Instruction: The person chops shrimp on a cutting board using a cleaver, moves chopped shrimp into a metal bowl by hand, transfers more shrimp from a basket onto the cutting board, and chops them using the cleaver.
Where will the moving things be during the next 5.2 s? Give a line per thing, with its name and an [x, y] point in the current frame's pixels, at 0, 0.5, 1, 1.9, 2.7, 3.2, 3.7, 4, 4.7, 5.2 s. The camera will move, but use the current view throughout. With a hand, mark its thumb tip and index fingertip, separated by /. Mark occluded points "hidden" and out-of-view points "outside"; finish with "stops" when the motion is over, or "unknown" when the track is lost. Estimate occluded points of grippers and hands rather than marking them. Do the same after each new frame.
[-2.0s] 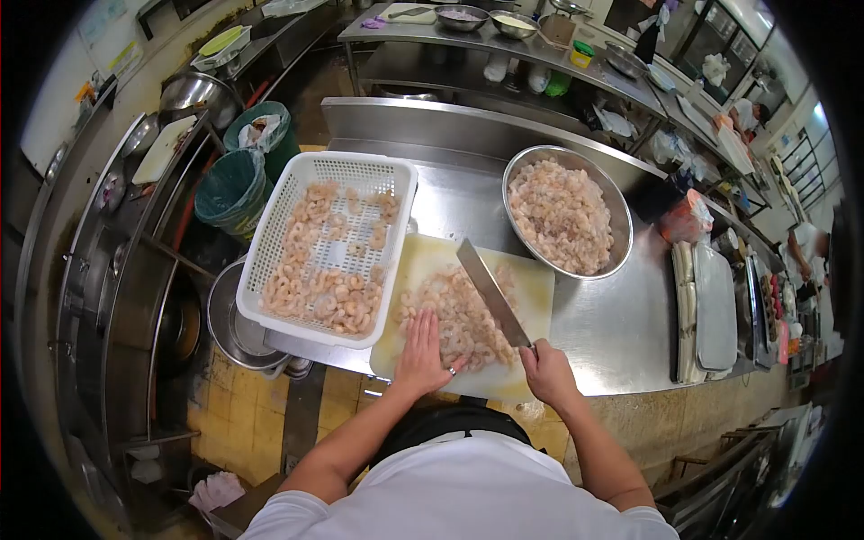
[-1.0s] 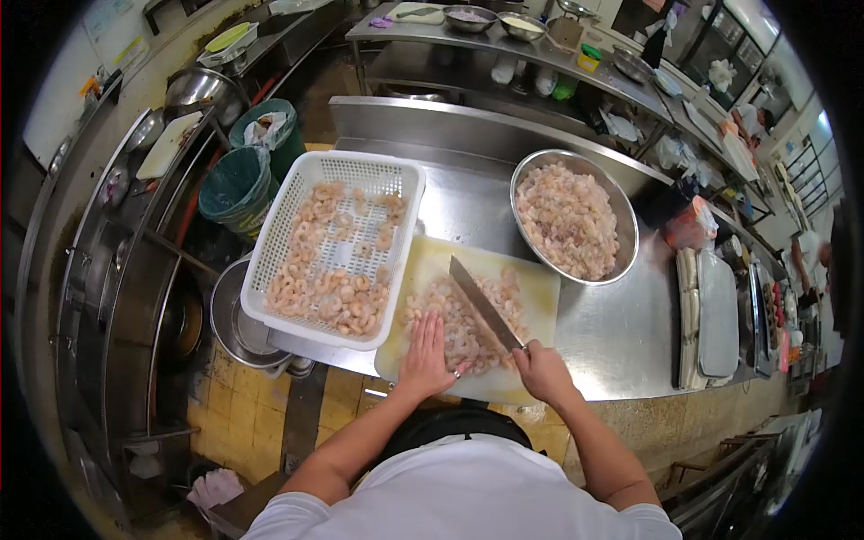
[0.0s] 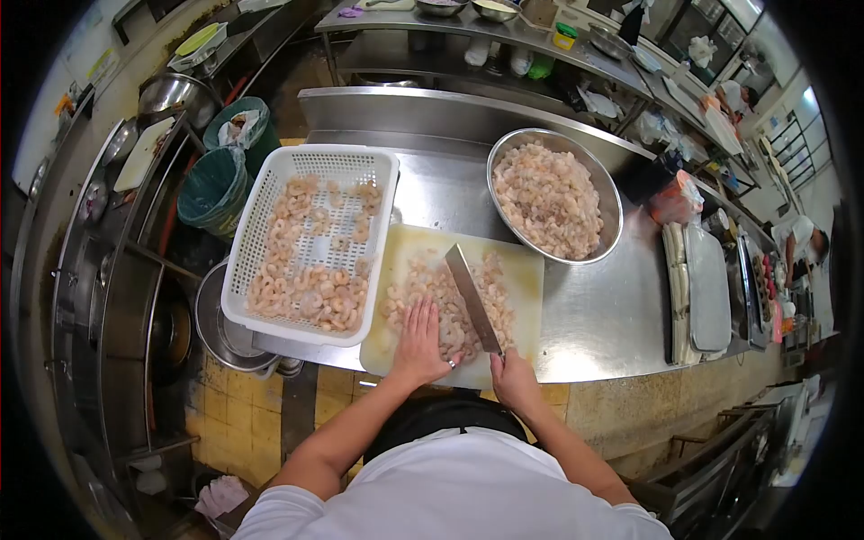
steel cleaver: [475, 302] [471, 293] [482, 289] [469, 281] [503, 279] [501, 288] [465, 298] [478, 287] stops
left hand: [461, 354]/[434, 304] [454, 364]/[427, 311] [442, 359]/[416, 309] [435, 346]/[398, 303] [487, 369]/[485, 363] [437, 313]/[418, 289] [436, 334]/[416, 298] [462, 365]/[436, 314] [432, 335]/[402, 296] [444, 342]/[411, 304]
right hand: [493, 356]/[504, 364] [492, 351]/[503, 360] [491, 352]/[503, 360] [488, 335]/[500, 342] [524, 332]/[534, 341] [517, 348]/[527, 356] [484, 354]/[495, 361] [494, 349]/[503, 358] [492, 350]/[502, 359] [488, 354]/[497, 361]

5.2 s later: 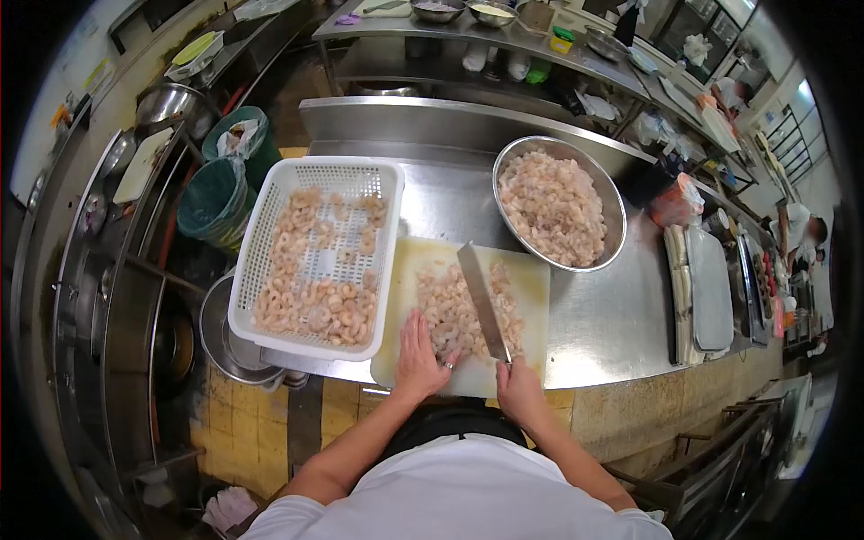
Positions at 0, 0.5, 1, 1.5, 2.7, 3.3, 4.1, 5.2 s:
steel cleaver: [485, 304] [478, 297] [474, 285] [475, 296] [475, 297] [488, 300] [474, 308] [493, 296]
left hand: [455, 353]/[421, 316] [453, 350]/[420, 315] [451, 348]/[423, 315] [447, 348]/[422, 316] [465, 370]/[429, 318] [466, 358]/[432, 323] [452, 357]/[424, 322] [465, 363]/[428, 319]
right hand: [499, 364]/[508, 370] [498, 348]/[509, 356] [494, 346]/[506, 352] [491, 356]/[503, 360] [496, 347]/[504, 355] [511, 360]/[515, 368] [492, 368]/[499, 377] [512, 356]/[516, 364]

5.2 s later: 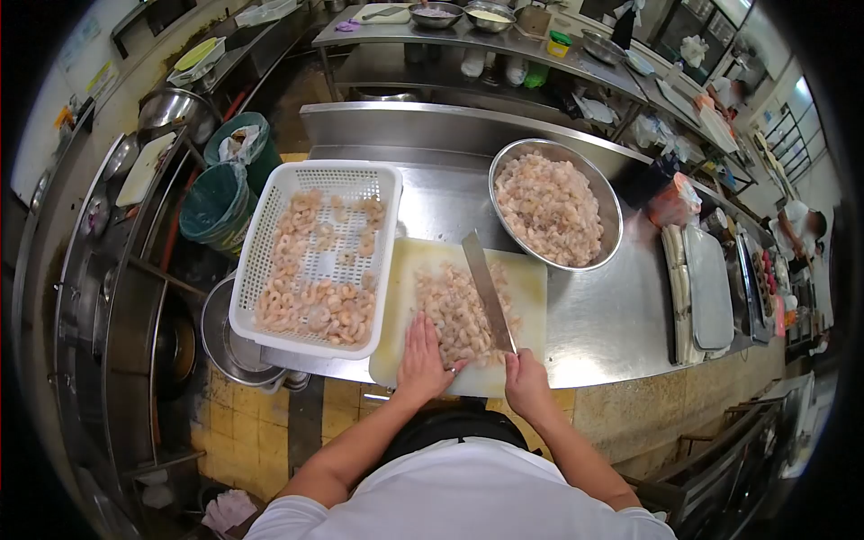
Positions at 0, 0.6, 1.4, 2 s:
steel cleaver: [489, 294] [467, 297] [470, 295] [469, 304]
right hand: [509, 353]/[512, 362] [485, 351]/[491, 359] [491, 353]/[498, 363] [492, 355]/[499, 363]

